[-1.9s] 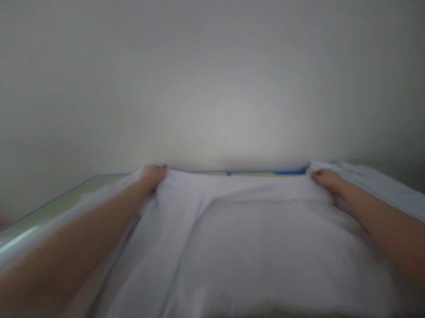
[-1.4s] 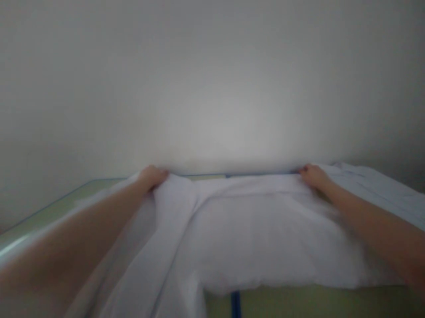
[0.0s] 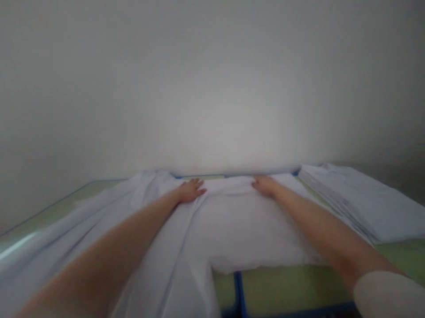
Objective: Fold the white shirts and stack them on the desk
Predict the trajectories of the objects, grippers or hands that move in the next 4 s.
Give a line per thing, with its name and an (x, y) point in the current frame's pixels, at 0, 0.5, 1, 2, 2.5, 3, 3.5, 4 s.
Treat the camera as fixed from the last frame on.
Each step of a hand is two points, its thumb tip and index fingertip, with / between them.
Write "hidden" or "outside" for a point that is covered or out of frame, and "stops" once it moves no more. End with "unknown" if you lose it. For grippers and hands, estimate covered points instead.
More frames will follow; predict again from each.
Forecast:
white long-sleeved shirt: (232, 225) (240, 227) (249, 222) (232, 223) (234, 218) (236, 224) (229, 230) (251, 245)
left hand: (205, 190)/(202, 182) (217, 182)/(214, 176) (233, 171)/(230, 173) (188, 185)/(187, 178) (163, 197)/(179, 193) (166, 200)/(178, 191) (165, 301)/(192, 263) (166, 224)/(174, 224)
right hand: (253, 183)/(255, 178) (285, 180)/(289, 178) (294, 173)/(294, 171) (272, 185)/(274, 181) outside unknown

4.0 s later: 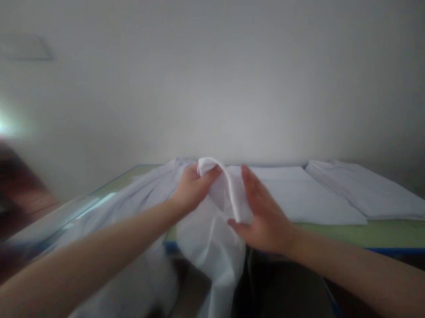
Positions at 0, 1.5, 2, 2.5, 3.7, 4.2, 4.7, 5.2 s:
white long-sleeved shirt: (266, 187) (246, 201) (246, 206) (246, 202) (248, 206) (242, 206) (247, 198) (247, 198)
left hand: (218, 171)/(218, 176) (214, 163)/(210, 167) (203, 168)/(204, 168) (203, 166)/(206, 168) (228, 176)/(223, 169) (205, 172)/(198, 171) (217, 193)/(222, 183) (203, 265)/(229, 253)
right hand: (235, 223)/(238, 175) (301, 159)/(299, 161) unknown

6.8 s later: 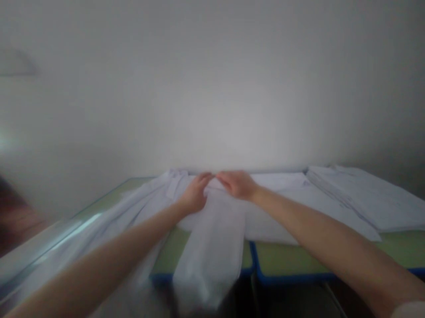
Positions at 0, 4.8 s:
white long-sleeved shirt: (242, 212) (253, 191)
left hand: (207, 194)/(217, 183) (185, 211)/(184, 208)
right hand: (219, 193)/(217, 193) (325, 193)/(321, 196)

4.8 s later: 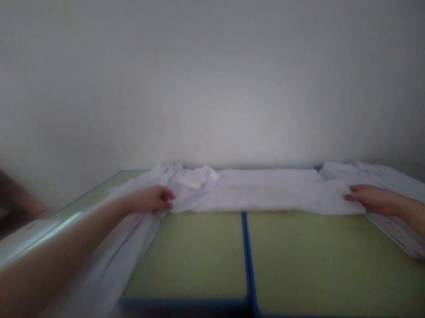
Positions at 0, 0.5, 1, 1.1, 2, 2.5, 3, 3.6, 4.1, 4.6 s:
white long-sleeved shirt: (256, 190) (253, 193) (251, 192) (250, 191) (251, 195) (229, 201) (228, 193) (253, 182) (267, 184) (252, 195)
left hand: (171, 208)/(172, 205) (153, 212)/(160, 205) (167, 207)/(169, 202) (183, 206)/(188, 200) unknown
right hand: (346, 196)/(340, 199) (356, 202)/(347, 201) (336, 197)/(326, 185) (326, 198)/(316, 186) (303, 196)/(311, 199) (192, 175)/(200, 176) (179, 153)/(179, 150) (232, 96)/(223, 88) (401, 146)/(405, 146) (365, 182)/(359, 180)

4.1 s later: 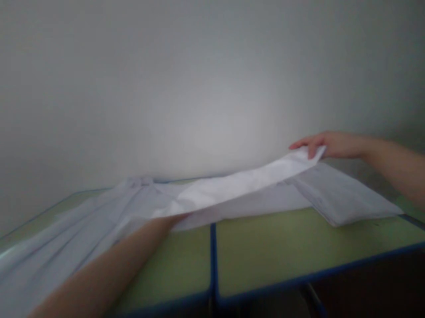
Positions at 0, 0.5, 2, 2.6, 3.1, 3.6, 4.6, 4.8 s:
white long-sleeved shirt: (226, 196) (220, 202) (216, 202) (221, 203) (223, 198) (219, 201) stops
right hand: (309, 161)/(312, 161) (301, 181)/(297, 180) (300, 196)/(302, 195) (305, 192)/(307, 192) unknown

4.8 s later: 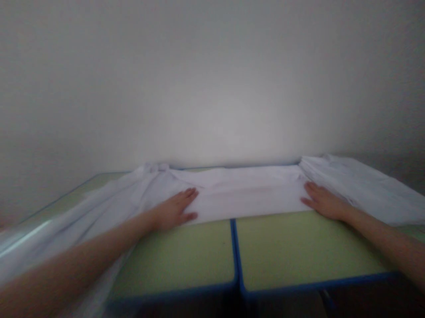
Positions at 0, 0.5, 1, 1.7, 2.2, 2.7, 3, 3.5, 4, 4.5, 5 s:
white long-sleeved shirt: (239, 193) (237, 193) (235, 192) (225, 194) (214, 202) (233, 192) (233, 191) (234, 193) (228, 194) (242, 192) (241, 191)
left hand: (195, 216)/(198, 194) (149, 227)/(155, 218) (143, 218)/(146, 216) (141, 218)/(150, 218) (179, 234)/(191, 207) (167, 215)/(179, 202) (162, 212)/(182, 206) (166, 218)/(173, 215) (161, 227)/(169, 217) (221, 181)/(218, 183) (218, 178)/(214, 182)
right hand: (305, 201)/(304, 187) (304, 201)/(304, 188) (272, 188)/(274, 182) (218, 179)/(221, 181) (217, 192)/(214, 181) (277, 202)/(272, 187) (266, 214)/(260, 197) (173, 241)/(172, 214) (239, 206)/(238, 196) (304, 190)/(304, 186) (304, 185)/(304, 183)

